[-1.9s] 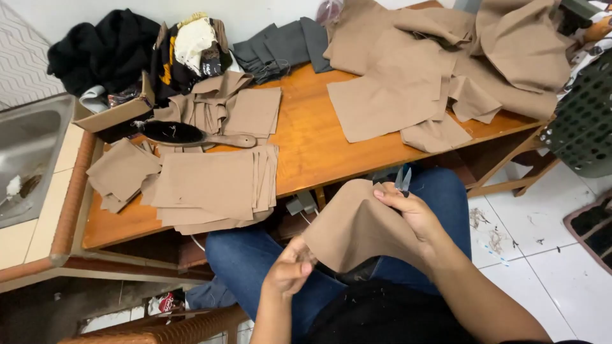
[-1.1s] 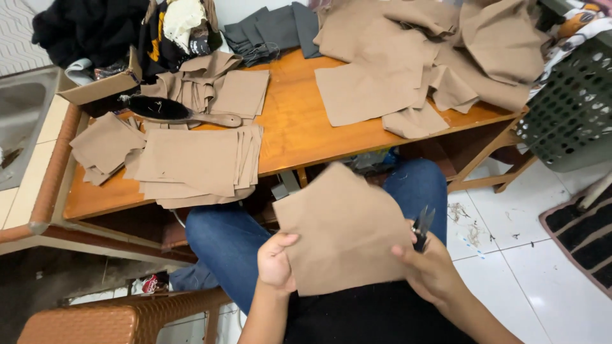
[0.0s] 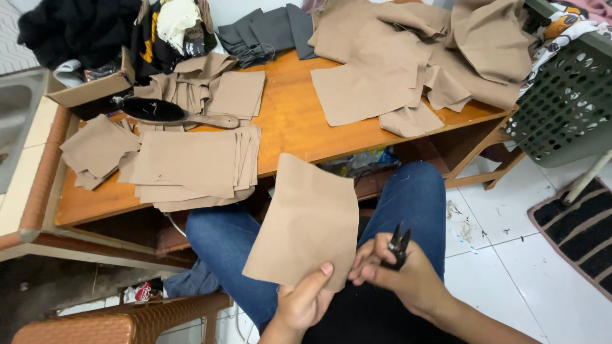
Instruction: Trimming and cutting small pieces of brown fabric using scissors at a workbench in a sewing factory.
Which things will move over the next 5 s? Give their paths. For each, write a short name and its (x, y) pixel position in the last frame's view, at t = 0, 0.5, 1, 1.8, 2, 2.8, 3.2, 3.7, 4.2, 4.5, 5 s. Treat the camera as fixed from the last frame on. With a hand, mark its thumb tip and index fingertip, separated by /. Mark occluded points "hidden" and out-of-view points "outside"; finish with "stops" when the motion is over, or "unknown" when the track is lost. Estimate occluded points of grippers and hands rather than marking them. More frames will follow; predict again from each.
brown fabric piece: (306, 226) (298, 235) (298, 238) (347, 253) (373, 247) (341, 287) (338, 282) (350, 285) (351, 289) (347, 290) (352, 298)
black thread snips: (398, 250) (399, 259) (406, 259) (449, 227) (416, 246) (414, 258) (401, 262) (405, 257) (406, 265) (416, 252) (411, 253)
left hand: (327, 269)/(312, 230) (336, 273)/(344, 249) (332, 277)/(318, 235) (318, 308)/(288, 309) (310, 322)/(311, 316) (347, 273)/(347, 275) (336, 260)/(335, 265) (362, 297)/(336, 272) (356, 293)/(327, 267) (355, 292)/(325, 267) (363, 308)/(339, 274)
right hand: (359, 270)/(390, 264) (355, 276)/(391, 273) (363, 280)/(398, 275) (399, 228)/(438, 244) (369, 255)/(412, 263) (367, 269)/(402, 279) (358, 282)/(396, 281) (364, 270)/(400, 275) (365, 282)/(403, 284) (375, 260)/(409, 271) (367, 264)/(406, 272)

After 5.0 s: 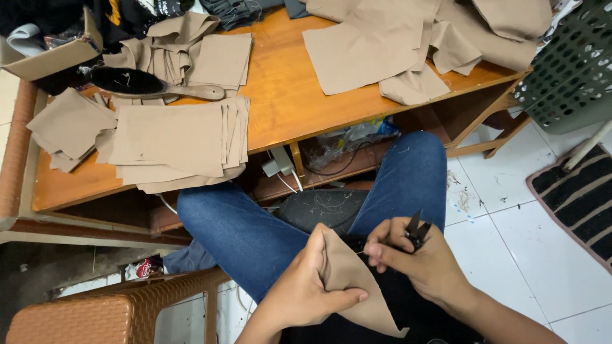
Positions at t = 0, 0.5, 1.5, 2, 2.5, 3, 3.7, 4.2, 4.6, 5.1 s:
brown fabric piece: (352, 282) (361, 290) (360, 294) (361, 296) (355, 292) (353, 291) (352, 293) (353, 290) (352, 290) (358, 293)
black thread snips: (415, 234) (429, 233) (419, 239) (417, 229) (409, 258) (405, 246) (412, 239) (447, 222) (415, 237) (410, 238)
left hand: (363, 292)/(337, 258) (365, 257)/(363, 255) (373, 269)/(348, 260) (377, 272)/(352, 262) (352, 250)/(319, 266) (359, 275)/(323, 263) (361, 275)/(327, 261) (360, 272)/(341, 251) (360, 273)/(340, 251) (368, 279)/(349, 255)
right hand: (368, 246)/(409, 255) (385, 237)/(419, 250) (373, 251)/(414, 256) (372, 238)/(410, 247) (373, 280)/(411, 275) (369, 266)/(406, 264) (375, 256)/(408, 256) (402, 235)/(428, 241) (377, 254)/(411, 254) (370, 255)/(407, 253)

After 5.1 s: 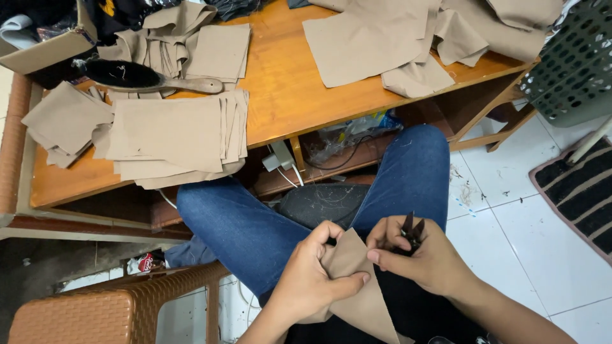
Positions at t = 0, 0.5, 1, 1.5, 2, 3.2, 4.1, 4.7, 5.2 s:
brown fabric piece: (358, 291) (355, 289) (359, 297) (359, 297) (327, 253) (342, 262) (334, 261) (334, 262) (335, 277)
black thread snips: (411, 235) (421, 232) (408, 232) (412, 229) (400, 251) (407, 246) (408, 256) (422, 243) (479, 210)
left hand: (368, 277)/(348, 253) (353, 247)/(357, 258) (366, 261)/(361, 264) (366, 264)/(362, 265) (298, 215)/(296, 219) (338, 251)/(321, 255) (352, 271)/(326, 242) (350, 274)/(322, 242) (343, 259)/(339, 254)
right hand: (370, 253)/(408, 250) (385, 248)/(416, 251) (369, 249)/(404, 249) (368, 244)/(406, 248) (367, 276)/(399, 268) (372, 267)/(408, 264) (374, 281)/(411, 276) (384, 260)/(419, 266) (443, 216)/(476, 225)

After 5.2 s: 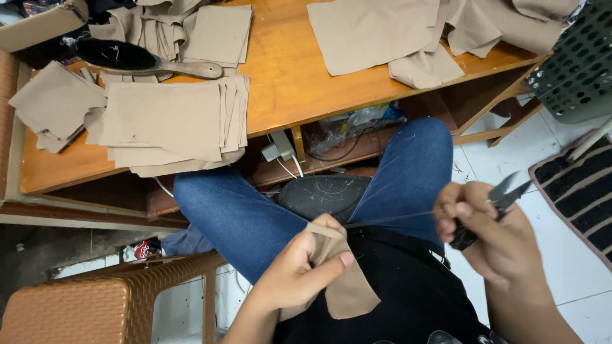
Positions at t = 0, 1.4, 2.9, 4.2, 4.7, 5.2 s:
brown fabric piece: (340, 273) (319, 244) (297, 226) (289, 228) (286, 230) (291, 228)
black thread snips: (492, 207) (411, 235) (424, 254) (392, 285) (388, 274) (387, 272)
left hand: (349, 256)/(345, 250) (283, 197)/(277, 192) (345, 237)/(300, 187) (356, 254)/(350, 214) (359, 251)/(358, 218) (359, 252)/(357, 217)
right hand: (454, 213)/(488, 224) (371, 253)/(407, 255) (372, 262)/(407, 278) (388, 251)/(387, 291) (385, 247)/(389, 291) (384, 246)/(388, 288)

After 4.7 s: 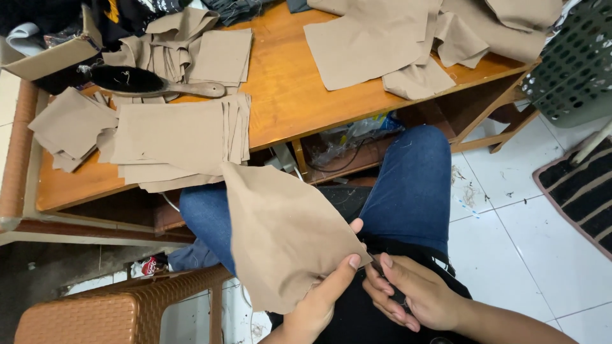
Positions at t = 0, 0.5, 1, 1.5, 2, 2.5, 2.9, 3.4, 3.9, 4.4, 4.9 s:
brown fabric piece: (287, 237) (292, 235) (292, 235) (292, 234) (292, 233) (296, 235) (301, 237) stops
black thread snips: (385, 277) (385, 275) (383, 273) (383, 269) stops

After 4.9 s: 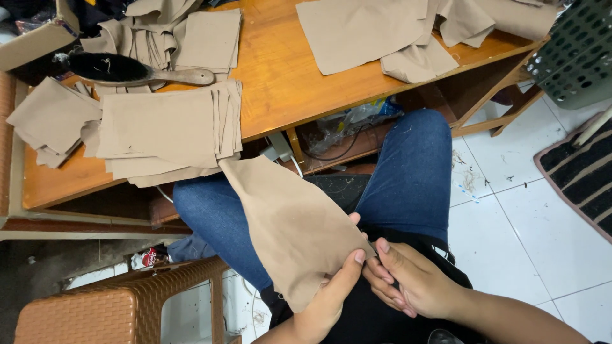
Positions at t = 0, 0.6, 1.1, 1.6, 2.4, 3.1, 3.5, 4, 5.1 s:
black thread snips: (381, 260) (384, 264) (383, 261) (383, 260) (384, 261) (389, 260) (386, 243) (388, 255) (395, 287)
left hand: (358, 253)/(350, 220) (360, 254)/(352, 222) (362, 255)/(354, 222) (362, 255)/(359, 225) (364, 254)/(362, 230) (361, 251)/(354, 221) (328, 277)/(319, 232) (293, 240)/(293, 207) (357, 259)/(344, 218)
right hand: (381, 237)/(386, 280) (381, 235)/(386, 282) (381, 234)/(384, 277) (380, 236)/(386, 278) (379, 233)/(384, 276) (393, 230)/(374, 269) (362, 248)/(372, 260) (362, 258)/(375, 272) (387, 252)/(377, 288)

